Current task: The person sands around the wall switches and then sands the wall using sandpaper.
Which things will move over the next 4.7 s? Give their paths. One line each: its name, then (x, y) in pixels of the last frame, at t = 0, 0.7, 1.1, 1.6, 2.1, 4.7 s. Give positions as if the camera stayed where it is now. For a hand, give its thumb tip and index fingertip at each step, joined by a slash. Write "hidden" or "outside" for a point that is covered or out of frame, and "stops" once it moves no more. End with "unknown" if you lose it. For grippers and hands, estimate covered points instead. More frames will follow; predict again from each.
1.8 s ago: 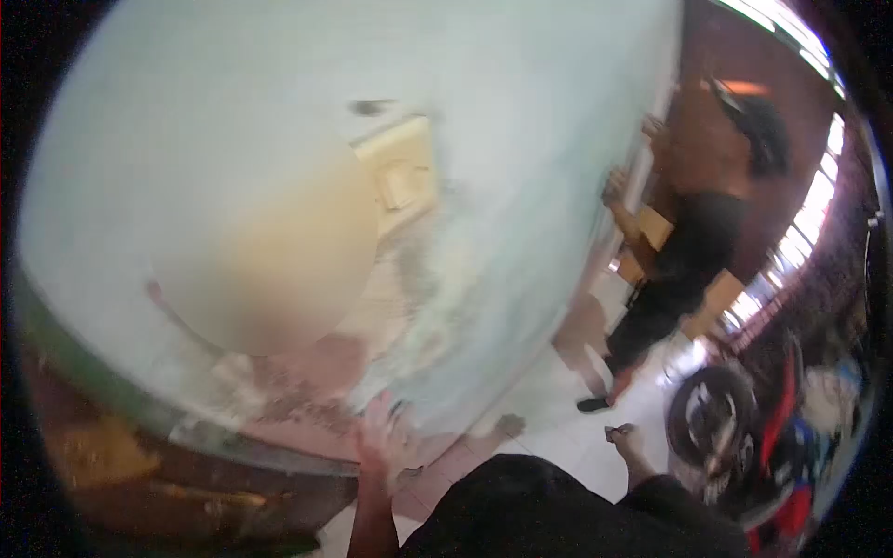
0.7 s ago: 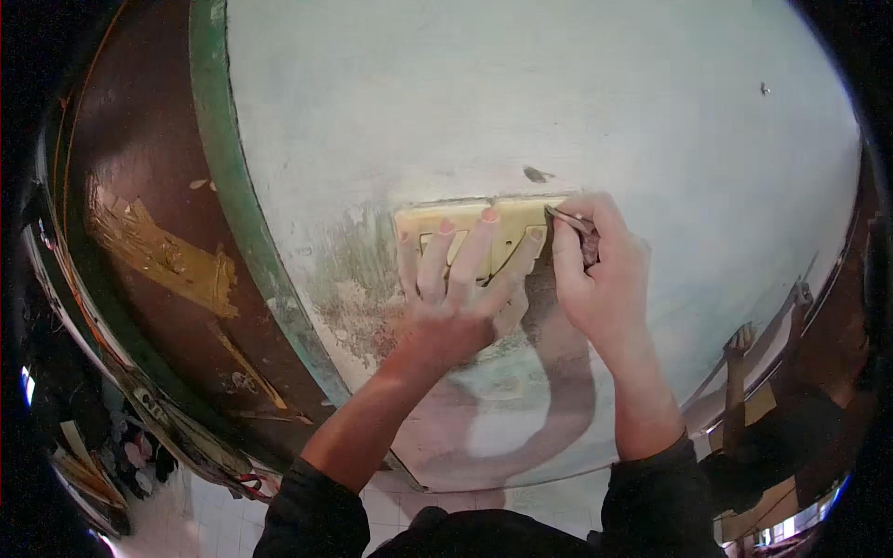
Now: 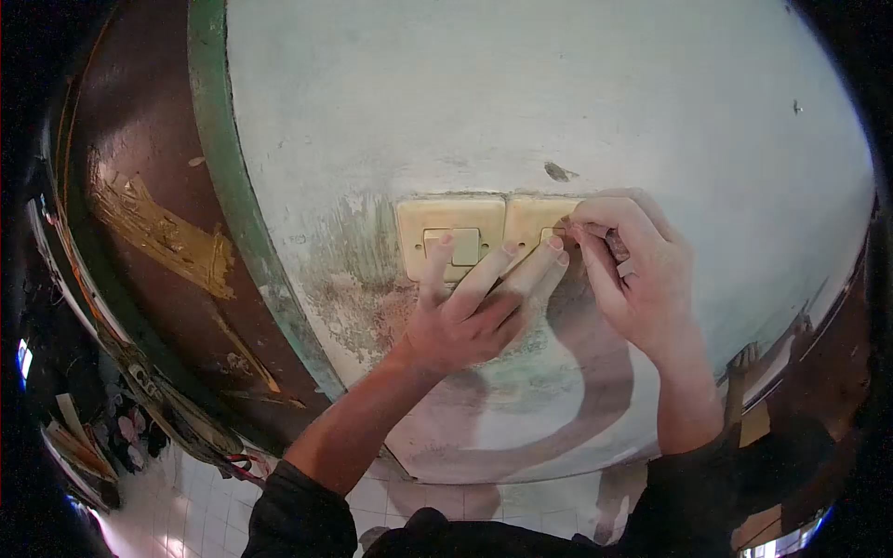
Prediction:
crumpled dark sandpaper piece: (615, 247) (600, 261) (579, 260) (602, 245) hidden hidden
left hand: (516, 302)/(531, 280) (518, 301)/(526, 287) (517, 307)/(526, 291) (517, 304)/(534, 278) (517, 315)/(526, 295) (476, 293)/(488, 233)
right hand: (591, 232)/(589, 213) (574, 242)/(572, 235) (566, 243)/(566, 237) (584, 217)/(584, 210) (565, 232)/(559, 230) (607, 364)/(611, 359)

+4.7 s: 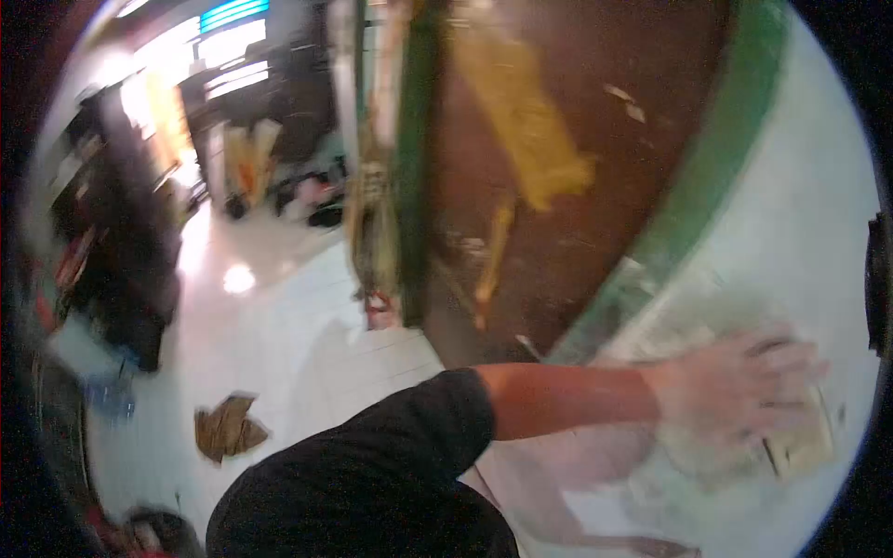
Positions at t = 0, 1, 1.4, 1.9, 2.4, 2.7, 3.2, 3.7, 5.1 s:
folded sandpaper strip: hidden (822, 364) (814, 355) (823, 361) (808, 343) (808, 343) (820, 368) (804, 346) (835, 399)
left hand: (746, 436)/(796, 413) (714, 444)/(759, 429) (705, 447)/(742, 438) (710, 448)/(749, 430) (709, 448)/(739, 438) (708, 450)/(738, 437) (711, 448)/(740, 434) (710, 448)/(738, 433) (712, 446)/(761, 434)
right hand: (698, 546)/(700, 544) (815, 399)/(829, 372) (812, 389)/(823, 361) (806, 390)/(817, 366) (802, 378)/(811, 356) (800, 381)/(811, 357) (805, 394)/(814, 371) (797, 383)/(809, 357) (840, 419)/(849, 406)

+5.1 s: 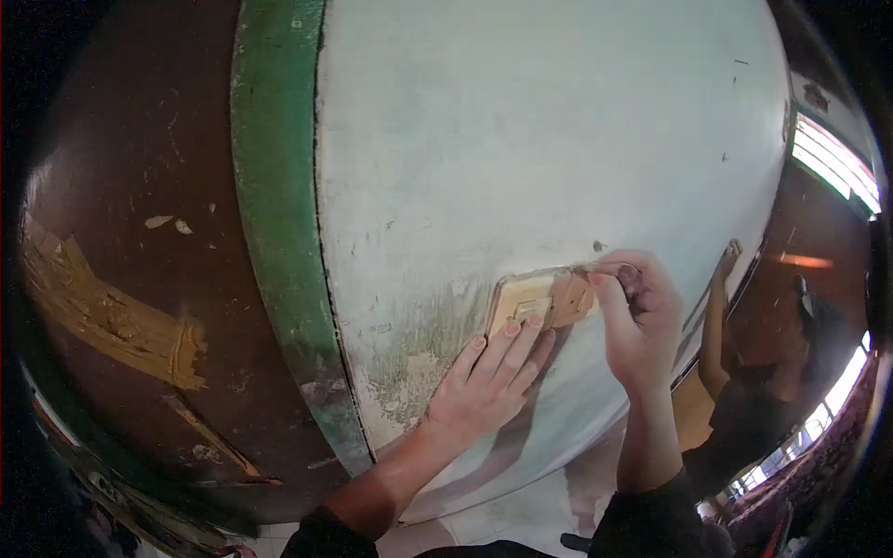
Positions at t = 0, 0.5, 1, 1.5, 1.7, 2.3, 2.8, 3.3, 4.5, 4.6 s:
folded sandpaper strip: (587, 271) (558, 266) (531, 271) (560, 268) (529, 271) (514, 279) (620, 426) (581, 484) (600, 403) (605, 365)
crumpled dark sandpaper piece: (631, 280) (592, 264) hidden hidden hidden hidden hidden hidden hidden hidden
left hand: (521, 379)/(545, 339) (523, 383)/(535, 348) (521, 390)/(535, 348) (521, 389)/(538, 344) (522, 394)/(541, 350) (519, 388)/(528, 348) (504, 385)/(535, 347) (509, 305)/(525, 277) (500, 318)/(519, 280) (485, 327)/(513, 280)
right hand: (610, 274)/(608, 259) (571, 261)/(568, 259) (555, 271)/(549, 267) (570, 264)/(564, 262) (554, 269)/(548, 267) (536, 282)/(533, 275) (625, 428)/(627, 424) (585, 484)/(585, 484) (609, 403)/(606, 396) (615, 367)/(613, 357)

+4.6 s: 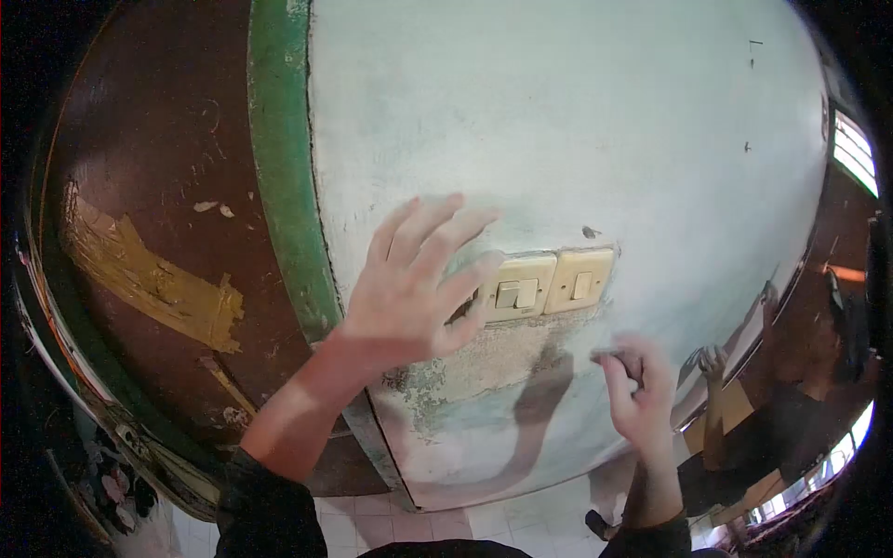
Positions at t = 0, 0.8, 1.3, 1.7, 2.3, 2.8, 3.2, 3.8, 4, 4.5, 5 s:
folded sandpaper strip: (599, 357) (523, 250) (508, 256) (540, 265) (519, 263) (508, 259) (492, 260) (546, 439) (517, 466) (442, 495) (442, 516)
crumpled dark sandpaper piece: hidden hidden hidden hidden hidden hidden hidden (562, 450) (533, 480) (479, 511) (476, 537)
left hand: (467, 303)/(490, 260) (467, 369)/(492, 326) (466, 366)/(493, 325) (466, 365)/(492, 324) (463, 366)/(488, 329) (462, 366)/(486, 330) (467, 368)/(484, 334) (408, 465)/(418, 444) (433, 488)/(438, 462) (451, 510)/(459, 489) (443, 526)/(451, 508)
right hand: (608, 360)/(608, 350) (545, 243)/(537, 239) (522, 265)/(514, 252) (561, 269)/(540, 254) (534, 270)/(516, 254) (531, 264)/(518, 246) (509, 281)/(490, 255) (549, 438)/(550, 433) (521, 467)/(516, 459) (462, 507)/(451, 498) (459, 522)/(452, 508)

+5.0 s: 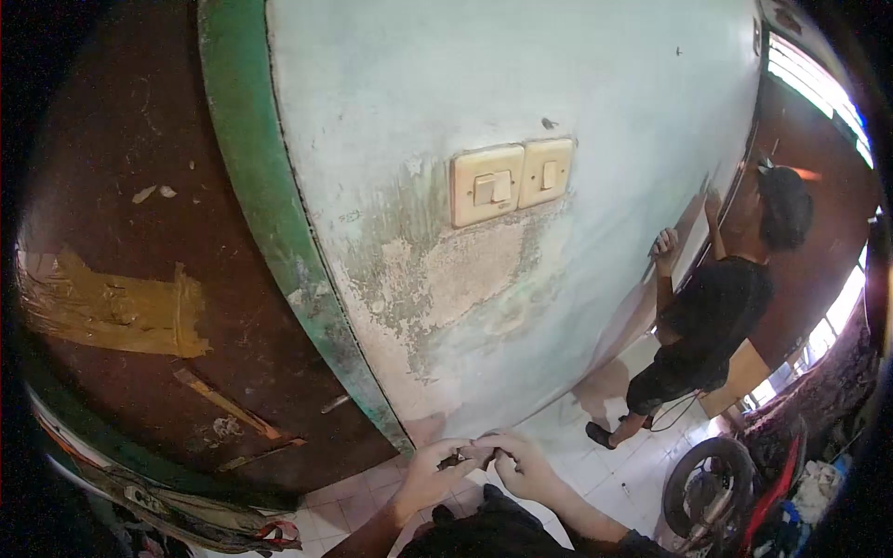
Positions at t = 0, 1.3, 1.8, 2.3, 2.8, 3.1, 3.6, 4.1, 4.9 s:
folded sandpaper strip: (472, 455) (572, 481) (555, 475) (514, 380) (451, 235) (446, 228) (453, 223) (452, 221) (450, 188)
crumpled dark sandpaper piece: (513, 465) (604, 478) (589, 474) (541, 402) (465, 268) (464, 266) (463, 267) (479, 257) (479, 228)
left hand: (476, 465)/(475, 445) (588, 480)/(579, 472) (568, 480)/(563, 465) (476, 419)/(474, 408) (433, 385)/(429, 389) (437, 390)/(433, 390) stops
right hand: (490, 455)/(479, 443) (586, 487)/(587, 476) (575, 481)/(572, 471) (516, 390)/(522, 382) (450, 257)/(457, 241) (449, 249)/(454, 232) (447, 246)/(455, 233) (457, 236)/(461, 228) (457, 205)/(458, 203)

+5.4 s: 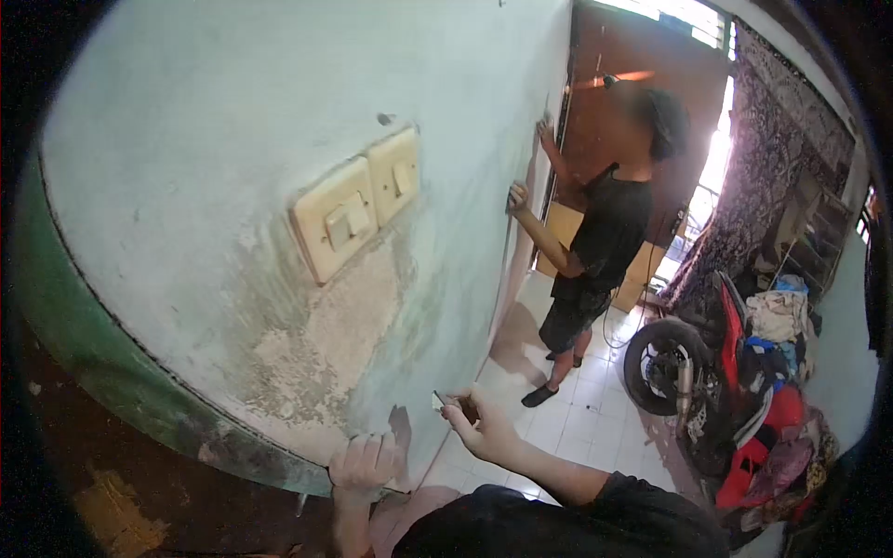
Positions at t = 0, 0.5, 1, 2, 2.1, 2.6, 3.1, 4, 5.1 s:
folded sandpaper strip: (440, 400) (433, 441) (418, 411) (450, 406) (448, 411) (330, 410) (243, 250) (263, 231) (269, 301)
crumpled dark sandpaper piece: (469, 412) (468, 450) hidden hidden hidden (510, 355) (517, 367) (478, 390) (481, 401)
left hand: (393, 443)/(389, 437) (423, 448)/(420, 446) (423, 431)/(419, 428) (459, 418)/(451, 402) (454, 419)/(450, 405) (326, 399)/(321, 386) (253, 252)/(229, 251) (270, 260)/(256, 243) (269, 268)/(238, 250)
right hand: (444, 412)/(445, 399) (445, 440)/(441, 431) (437, 412)/(421, 396) (455, 398)/(456, 399) (454, 402)/(453, 404) (496, 357)/(497, 357) (507, 369)/(512, 370) (469, 393)/(472, 393) (476, 403)/(476, 397)

